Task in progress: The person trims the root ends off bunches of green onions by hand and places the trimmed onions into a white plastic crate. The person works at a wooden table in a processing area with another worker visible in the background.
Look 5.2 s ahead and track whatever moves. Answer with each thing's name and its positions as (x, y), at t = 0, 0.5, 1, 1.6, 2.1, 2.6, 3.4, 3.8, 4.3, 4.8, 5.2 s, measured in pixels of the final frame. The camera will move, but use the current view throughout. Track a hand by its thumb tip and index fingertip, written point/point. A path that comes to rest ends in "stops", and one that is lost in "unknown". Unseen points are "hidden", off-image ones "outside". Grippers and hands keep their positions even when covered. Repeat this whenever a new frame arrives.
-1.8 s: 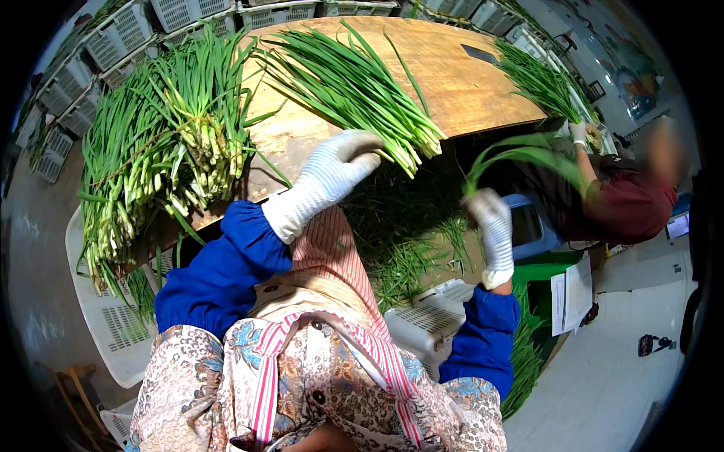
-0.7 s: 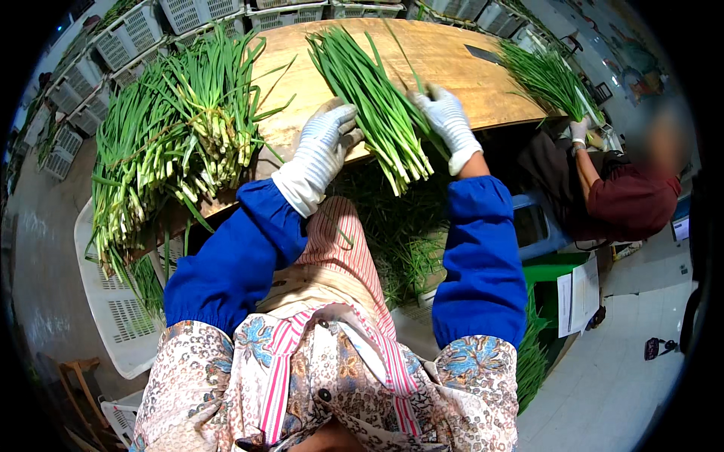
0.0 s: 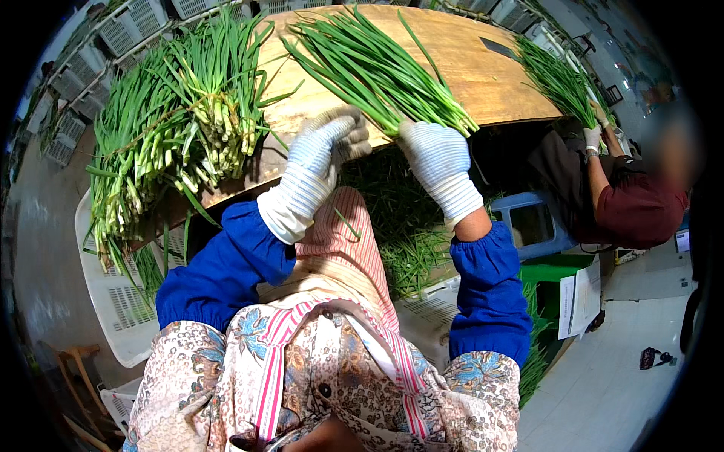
bunch of trimmed green onions: (379, 81) (362, 146) (343, 136) (346, 130) (364, 136) (370, 134) (358, 138) (401, 116) (332, 114) (334, 120) (344, 114)
left hand: (349, 119)/(357, 114) (393, 160)/(404, 164) (373, 153)/(384, 158) (383, 158)/(389, 156) (392, 144)/(403, 147) (407, 161)/(412, 159) (400, 167)/(404, 165) (405, 184)/(406, 173) (354, 128)/(371, 113) (372, 143)/(381, 136) (386, 138)/(395, 131)
right hand: (401, 144)/(413, 143) (413, 194)/(416, 189) (409, 171)/(415, 161) (415, 179)/(418, 162) (438, 189)/(431, 188) (436, 178)/(431, 176) (429, 207)/(417, 209) (408, 206)/(401, 218) (477, 157)/(483, 151) (459, 122)/(465, 120) (471, 130)/(467, 130)

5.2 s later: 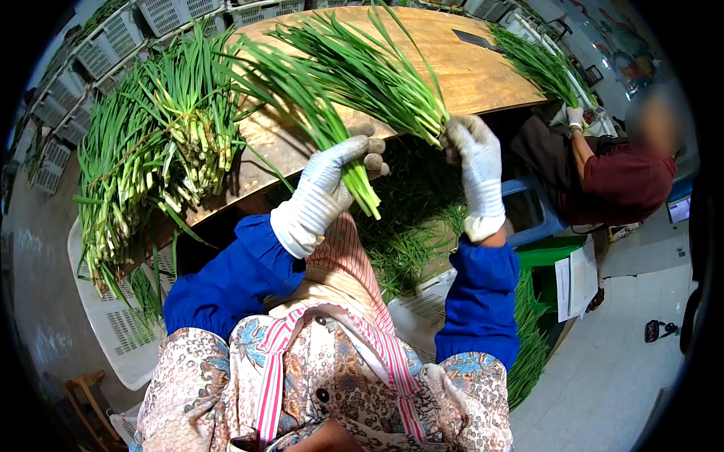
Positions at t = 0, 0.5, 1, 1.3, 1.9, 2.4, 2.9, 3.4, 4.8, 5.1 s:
bunch of trimmed green onions: (317, 119) (334, 129) (312, 124) (294, 115) (337, 118) (340, 131) (305, 113) (291, 114) (333, 130) (310, 111)
left hand: (361, 139)/(370, 130) (383, 155)/(389, 150) (352, 147)/(359, 140) (348, 142)/(353, 136) (377, 147)/(384, 142) (388, 168)/(396, 162) (351, 144)/(358, 136) (355, 140)/(357, 132) (379, 167)/(390, 165) (362, 145)/(372, 141)
right hand: (448, 122)/(444, 123) (403, 173)/(398, 170) (453, 166)/(464, 149) (424, 125)/(431, 112) (428, 203)/(431, 192) (403, 181)/(402, 176) (467, 194)/(475, 183) (447, 127)/(439, 129) (397, 187)/(396, 181) (423, 207)/(419, 208)

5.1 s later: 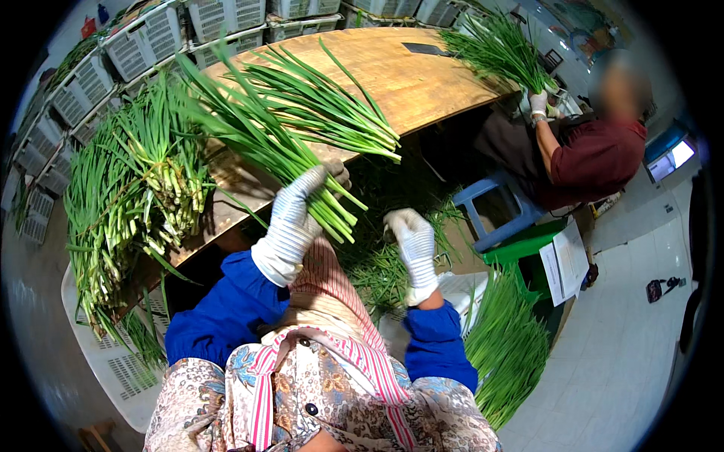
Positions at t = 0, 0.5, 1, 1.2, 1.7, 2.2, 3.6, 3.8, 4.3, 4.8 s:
bunch of trimmed green onions: (271, 147) (253, 145) (258, 153) (262, 155) (284, 160) (294, 163) (286, 165) (285, 165) (289, 169) (272, 146)
left hand: (323, 173)/(333, 167) (306, 169)/(308, 158) (307, 174)/(310, 166) (313, 179)/(314, 170) (324, 179)/(333, 177) (331, 187)/(338, 183) (332, 183)/(340, 175) (333, 186)/(343, 175) (337, 191)/(345, 179) (317, 180)/(323, 169)
right hand: (392, 221)/(389, 223) (389, 152)/(396, 141) (392, 144)/(398, 138) (394, 137)/(398, 136) (358, 191)/(353, 174) (352, 196)/(351, 191) (363, 213)/(364, 193) (378, 199)/(373, 192) (396, 192)/(389, 191) (390, 134)/(390, 125)

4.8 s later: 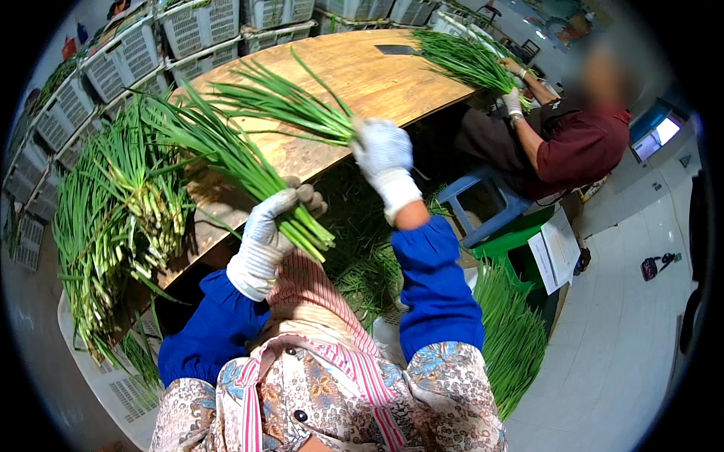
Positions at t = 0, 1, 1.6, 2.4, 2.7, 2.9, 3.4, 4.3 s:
bunch of trimmed green onions: (243, 164) (266, 170) (241, 169) (256, 182) (277, 177) (265, 177) (262, 175) (248, 170)
left hand: (290, 194)/(295, 182) (320, 202)/(323, 195) (286, 188)/(289, 181) (302, 202)/(306, 195) (316, 205)/(316, 201) (312, 200)/(311, 198) (311, 202)/(312, 190) (302, 197)/(302, 188)
right hand: (362, 140)/(362, 130) (361, 208)/(356, 207) (362, 140)/(362, 139) (331, 198)/(327, 194) (345, 217)/(341, 211) (373, 217)/(367, 215) (332, 225)/(334, 210) (363, 177)/(357, 178)

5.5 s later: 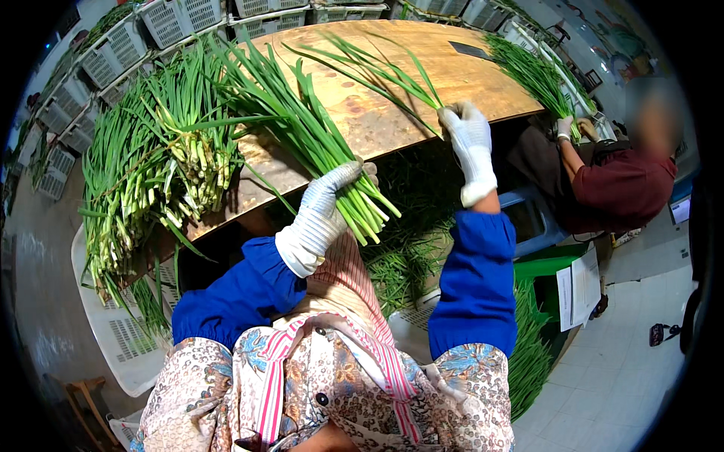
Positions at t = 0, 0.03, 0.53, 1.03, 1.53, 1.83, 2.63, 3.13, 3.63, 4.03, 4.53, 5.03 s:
bunch of trimmed green onions: (311, 138) (310, 139) (335, 146) (317, 125) (336, 110) (458, 32) (408, 197) (405, 208) (397, 282) (395, 209) (487, 253) (496, 288)
left hand: (355, 166)/(363, 162) (355, 165)/(363, 162) (373, 187)/(383, 184) (351, 158)/(364, 145) (369, 146)/(377, 135) (440, 128)/(438, 116) (351, 276)/(358, 265) (362, 281)/(368, 268) (327, 268)/(326, 252) (360, 265)/(368, 256) (485, 281)/(487, 288) (518, 219)/(515, 219)
right hand: (438, 116)/(445, 117) (437, 123)/(440, 122) (395, 205)/(392, 199) (444, 201)/(448, 194) (426, 189)/(428, 179) (457, 138)/(453, 108) (373, 234)/(355, 198) (371, 248)/(359, 213) (354, 277)/(342, 245) (404, 262)/(417, 221) (449, 302)/(508, 291) (463, 345)/(502, 332)

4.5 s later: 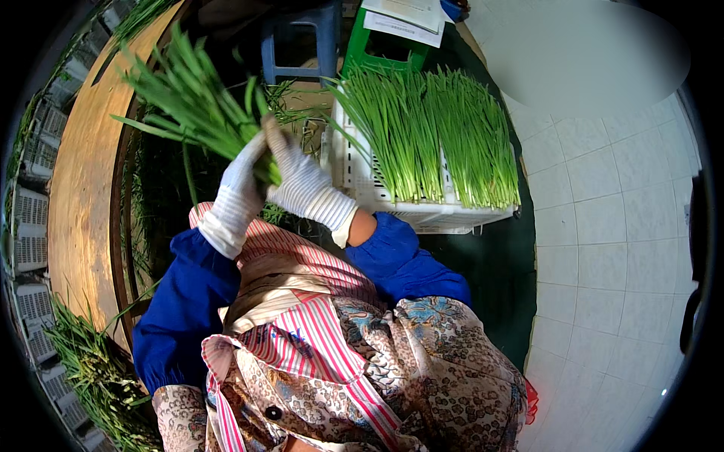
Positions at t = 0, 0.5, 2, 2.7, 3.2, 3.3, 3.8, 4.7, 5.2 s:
bunch of trimmed green onions: (221, 130) (279, 122) hidden hidden hidden hidden hidden hidden hidden
bunch of untrimmed green onions: (89, 353) (89, 353) (89, 353) (79, 345) (76, 297) (76, 292) (82, 280) (25, 255) (45, 150)
left hand: (259, 136)/(275, 132) (214, 76)/(222, 76) (150, 346)/(149, 317) (112, 332)/(102, 342) (113, 314)/(113, 300) (109, 334)/(109, 322) (83, 241)/(85, 233) unknown
right hand: (267, 186)/(273, 113) (339, 181)/(340, 129) (198, 138)/(195, 129) (93, 326)/(80, 309) (102, 211)/(96, 195) (82, 180)/(88, 165) (69, 255)/(75, 252) unknown

